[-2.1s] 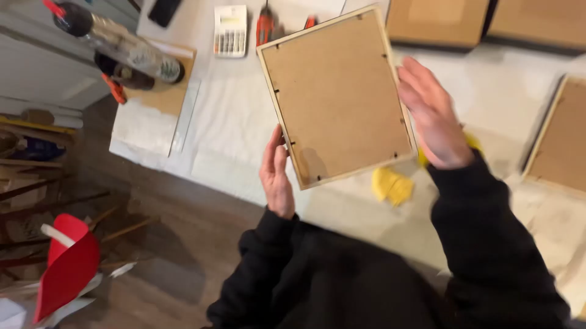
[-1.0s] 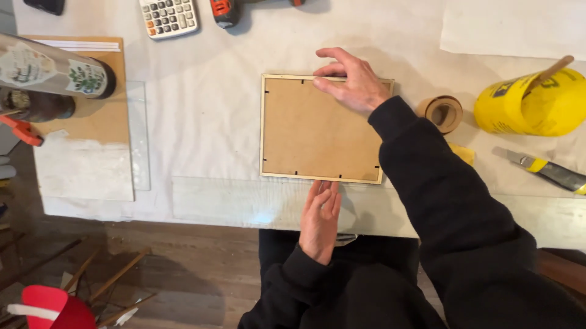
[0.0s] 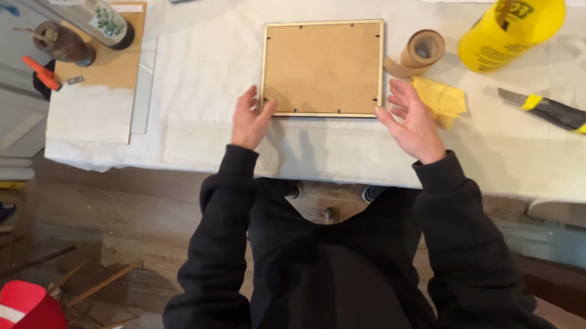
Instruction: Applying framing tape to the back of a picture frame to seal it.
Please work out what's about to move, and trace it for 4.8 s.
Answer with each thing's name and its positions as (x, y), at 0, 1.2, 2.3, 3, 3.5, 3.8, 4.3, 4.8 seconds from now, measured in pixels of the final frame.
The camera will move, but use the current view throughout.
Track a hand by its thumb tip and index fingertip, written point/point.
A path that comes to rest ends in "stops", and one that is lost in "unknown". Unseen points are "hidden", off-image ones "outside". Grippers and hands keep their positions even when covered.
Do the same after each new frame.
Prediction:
wooden picture frame: (322, 69) (322, 69) (322, 69) (322, 69) (334, 71) (332, 70) (337, 69) (337, 69)
roll of brown paper tape: (423, 50) (423, 50) (401, 101) (384, 100) (390, 95) (394, 96) (378, 94) (356, 99)
yellow cloth: (441, 100) (475, 119) (493, 114) stops
left hand: (274, 102)/(254, 85) (445, 91)/(432, 26) (278, 103)/(245, 77) (304, 110)/(288, 86) (289, 98)/(269, 76) (285, 102)/(268, 78) (308, 114)/(309, 102) (285, 95)/(278, 83)
right hand: (378, 113)/(393, 82) (473, 111)/(501, 82) (400, 111)/(404, 89) (373, 116)/(382, 80) (380, 103)/(393, 79) (384, 105)/(396, 80) (361, 108)/(377, 72) (342, 113)/(351, 79)

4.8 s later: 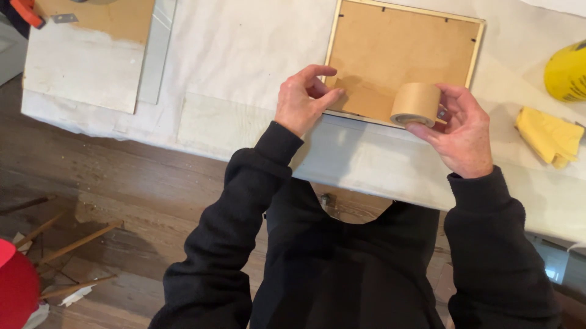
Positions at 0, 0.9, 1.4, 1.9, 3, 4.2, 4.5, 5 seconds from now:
roll of brown paper tape: (416, 105) (412, 107) (412, 106) (411, 106) (494, 125) (496, 129) stops
left hand: (339, 91)/(332, 73) (326, 111)/(323, 96) (324, 108)/(321, 92) (321, 110)/(326, 94) (335, 105)/(342, 92) (345, 100)/(349, 91) (341, 106)/(345, 88) (399, 124)/(417, 111)
right hand: (410, 127)/(430, 88) (397, 123)/(415, 89) (393, 123)/(412, 90) (394, 123)/(414, 90) (496, 140)/(514, 103) (374, 111)/(371, 102) (429, 121)/(431, 118) (452, 125)/(457, 123)

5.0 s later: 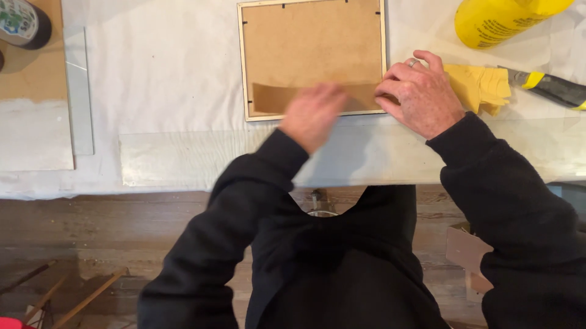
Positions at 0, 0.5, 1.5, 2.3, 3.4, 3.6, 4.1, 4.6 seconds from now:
left hand: (330, 114)/(342, 97) (363, 125)/(369, 99) (367, 128)/(367, 98) (366, 129)/(366, 99) (390, 110)/(396, 81) (393, 118)/(393, 90) (415, 179)/(411, 160) (417, 182)/(415, 162)
right hand: (381, 101)/(385, 97) (386, 83)/(393, 78) (388, 85)/(400, 75) (386, 84)/(397, 73) (427, 101)/(461, 66) (438, 98)/(464, 68) (434, 107)/(443, 76) (447, 169)/(455, 149)

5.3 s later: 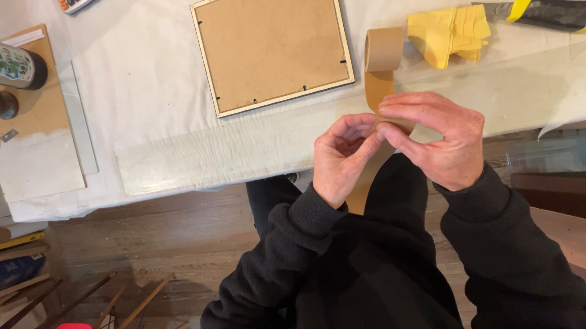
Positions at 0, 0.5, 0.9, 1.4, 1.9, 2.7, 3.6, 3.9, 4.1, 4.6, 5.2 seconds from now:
left hand: (380, 135)/(378, 120) (387, 123)/(371, 106) (399, 97)/(389, 83) (397, 90)/(387, 75) (391, 90)/(383, 77) (380, 84)/(380, 77) (379, 80)/(377, 76) (376, 79)/(375, 74) (378, 80)/(375, 75) (385, 86)/(382, 79) (385, 85)/(383, 79)
right hand: (381, 128)/(384, 108) (392, 112)/(390, 102) (410, 89)/(414, 69) (407, 78)/(410, 62) (405, 79)/(406, 64) (401, 80)/(403, 61) (424, 70)/(415, 65) (427, 73)/(419, 66) (425, 71)/(419, 68) (401, 73)/(401, 69) (414, 73)/(413, 67)

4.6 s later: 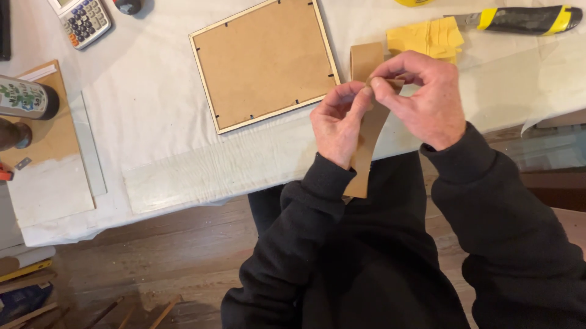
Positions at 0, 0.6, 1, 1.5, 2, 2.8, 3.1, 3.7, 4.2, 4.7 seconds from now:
black and yellow utility knife: (516, 19) (516, 19) (516, 19) (516, 19) (516, 19) (516, 19) (512, 20) (501, 72) (457, 86) (453, 75)
left hand: (366, 94)/(364, 87) (366, 93)/(364, 87) (366, 93)/(364, 86) (376, 99)/(370, 88) (340, 102)/(337, 96) (361, 104)/(358, 98) (357, 103)/(351, 93) (348, 94)/(349, 85) (350, 92)/(352, 83) (374, 101)/(373, 86)
right hand: (378, 81)/(377, 77) (387, 80)/(386, 74) (426, 75)/(428, 74) (390, 94)/(392, 84) (392, 97)/(396, 89) (458, 71)/(473, 64) (488, 42)/(501, 12) (477, 101)/(468, 67) (433, 103)/(417, 83) (430, 100)/(412, 68)

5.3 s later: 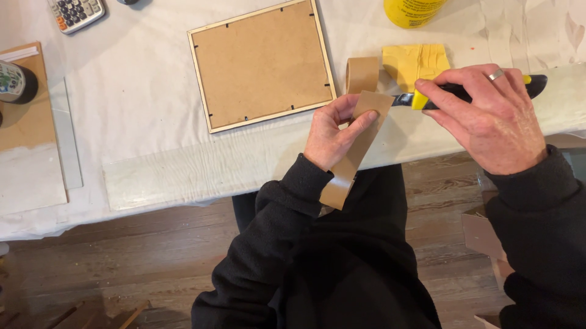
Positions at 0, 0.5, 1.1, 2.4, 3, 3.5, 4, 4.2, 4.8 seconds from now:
roll of brown paper tape: (363, 74) (363, 74) (363, 74) hidden (368, 75) (349, 17) (320, 46) stops
black and yellow utility knife: (455, 94) (462, 97) (459, 96) (501, 57) (496, 53) stops
strip of brown paper tape: hidden hidden (346, 151) (351, 105) (330, 146) (313, 174) (309, 168) (306, 176) (307, 185)
left hand: (373, 117)/(373, 100) (371, 123)/(367, 101) (372, 129)/(372, 102) (360, 52)/(370, 27) (271, 115)/(283, 97) (256, 132)/(269, 117) (264, 123)/(275, 118) (274, 124)/(271, 109) (278, 148)/(277, 125)
right hand: (433, 116)/(422, 87) (437, 121)/(423, 89) (435, 118)/(418, 90) (480, 66)/(487, 42) (378, 81)/(366, 51) (359, 12)/(366, 10) (316, 110)/(319, 94) (297, 147)/(293, 126) (303, 159)/(294, 140)

